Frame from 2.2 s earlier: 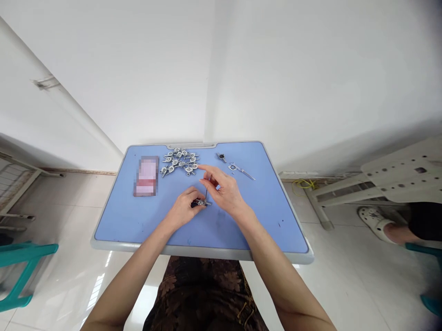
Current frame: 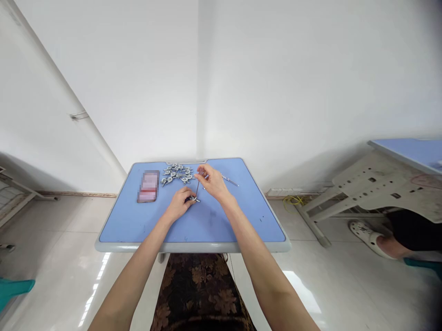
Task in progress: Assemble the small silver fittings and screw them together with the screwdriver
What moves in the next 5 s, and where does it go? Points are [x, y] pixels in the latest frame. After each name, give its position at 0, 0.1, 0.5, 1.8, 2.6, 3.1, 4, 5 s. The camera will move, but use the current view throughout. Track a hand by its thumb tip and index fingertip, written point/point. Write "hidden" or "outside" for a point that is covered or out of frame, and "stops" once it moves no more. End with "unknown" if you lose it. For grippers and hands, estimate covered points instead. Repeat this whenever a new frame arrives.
small red-handled screwdriver: [198, 184] [197, 182] [198, 183] [198, 182] [197, 184] [197, 184] [194, 185] [188, 187]
right hand: [195, 175]/[195, 172] [194, 174]/[192, 169] [197, 173]/[191, 166] [194, 173]/[193, 168] [194, 175]/[190, 171] [194, 172]/[193, 171] [194, 178]/[191, 175] [189, 179]/[179, 174]

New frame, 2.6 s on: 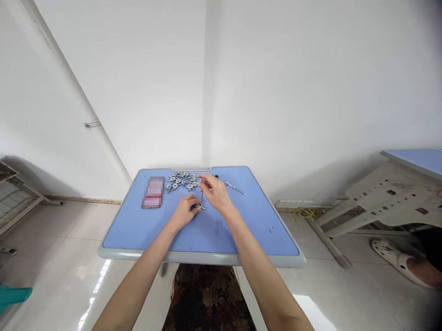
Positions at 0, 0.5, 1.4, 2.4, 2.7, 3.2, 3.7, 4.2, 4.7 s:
right hand: [199, 183]/[195, 178] [199, 179]/[199, 178] [200, 185]/[197, 182] [194, 185]/[185, 181] [195, 184]/[190, 181] [198, 185]/[192, 179] [195, 187]/[191, 185] [199, 186]/[192, 178] [201, 185]/[194, 182]

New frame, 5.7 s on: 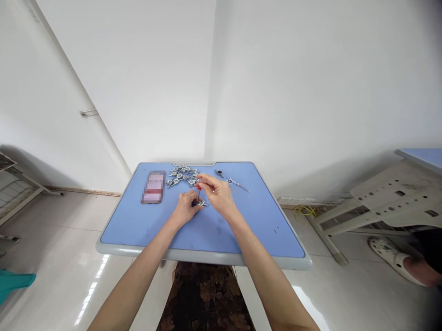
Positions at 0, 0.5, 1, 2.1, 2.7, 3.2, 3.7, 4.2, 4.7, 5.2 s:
small red-handled screwdriver: [199, 190] [207, 189] [208, 188] [204, 188] [202, 193] [202, 193] [202, 192] [195, 191] [198, 190] [212, 188]
right hand: [202, 184]/[194, 179] [212, 179]/[209, 174] [211, 180]/[207, 175] [204, 180]/[200, 176] [203, 186]/[199, 182] [203, 185]/[199, 181] [203, 186]/[199, 181] [197, 188]/[186, 184] [198, 183]/[192, 179] [217, 175]/[216, 170]

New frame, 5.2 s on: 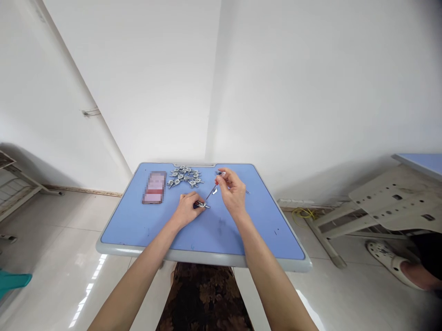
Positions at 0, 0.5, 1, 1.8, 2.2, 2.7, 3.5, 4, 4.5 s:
small red-handled screwdriver: [213, 188] [209, 190] [209, 190] [229, 181] [230, 182] [233, 181] [250, 186] stops
black and silver fitting: [201, 204] [201, 205] [201, 204] [199, 204] [197, 200] [198, 192] stops
small silver metal piece: [215, 191] [215, 191] [215, 191] [215, 191] [215, 191] [215, 191] [215, 192] [229, 192] [229, 192]
left hand: [203, 207]/[204, 205] [202, 207]/[204, 205] [204, 207]/[204, 205] [201, 205]/[204, 203] [195, 202]/[201, 197] [193, 201]/[198, 188] [209, 200]/[219, 196] [219, 186]/[229, 185] [220, 179]/[222, 179]
right hand: [219, 176]/[217, 171] [212, 180]/[209, 176] [209, 182]/[205, 177] [241, 169]/[242, 169] [242, 171]/[242, 172] [245, 172]/[247, 173] [261, 174]/[259, 175] unknown

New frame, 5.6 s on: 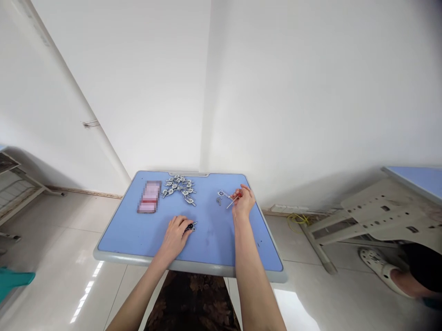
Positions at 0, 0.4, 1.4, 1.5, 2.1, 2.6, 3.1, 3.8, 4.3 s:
small red-handled screwdriver: [234, 200] [228, 193] [218, 198] [217, 200] [210, 208] [202, 211] [197, 217] [201, 208] [214, 200]
small silver metal piece: [219, 201] [219, 201] [211, 200] [212, 201] [205, 210] [196, 215] [192, 222] hidden hidden
right hand: [240, 186]/[241, 185] [227, 194]/[226, 191] [219, 201]/[213, 200] [216, 201]/[215, 202] [210, 210]/[209, 212] [200, 214]/[201, 218] [195, 221]/[195, 223] [199, 208]/[199, 210] [211, 201]/[210, 202]

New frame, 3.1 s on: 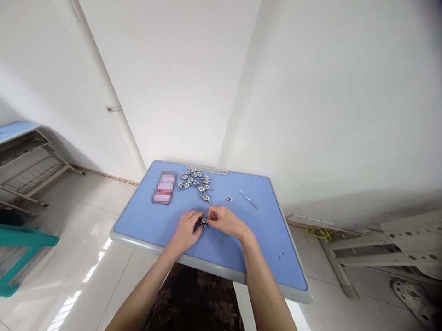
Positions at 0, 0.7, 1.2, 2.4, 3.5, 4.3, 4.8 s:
small red-handled screwdriver: [212, 216] [218, 208] [233, 201] [228, 204] [212, 217] stops
silver ring plate: [229, 199] [229, 199] hidden [221, 207] hidden [223, 206] [223, 206]
left hand: [199, 226]/[206, 215] [204, 225]/[208, 218] [201, 225]/[209, 222] [198, 226]/[206, 213] [203, 221]/[204, 224] [197, 221]/[205, 218] [199, 222]/[206, 219]
right hand: [210, 220]/[210, 222] [216, 207]/[215, 209] [229, 201]/[227, 203] [225, 205]/[222, 207] [210, 219]/[207, 222] stops

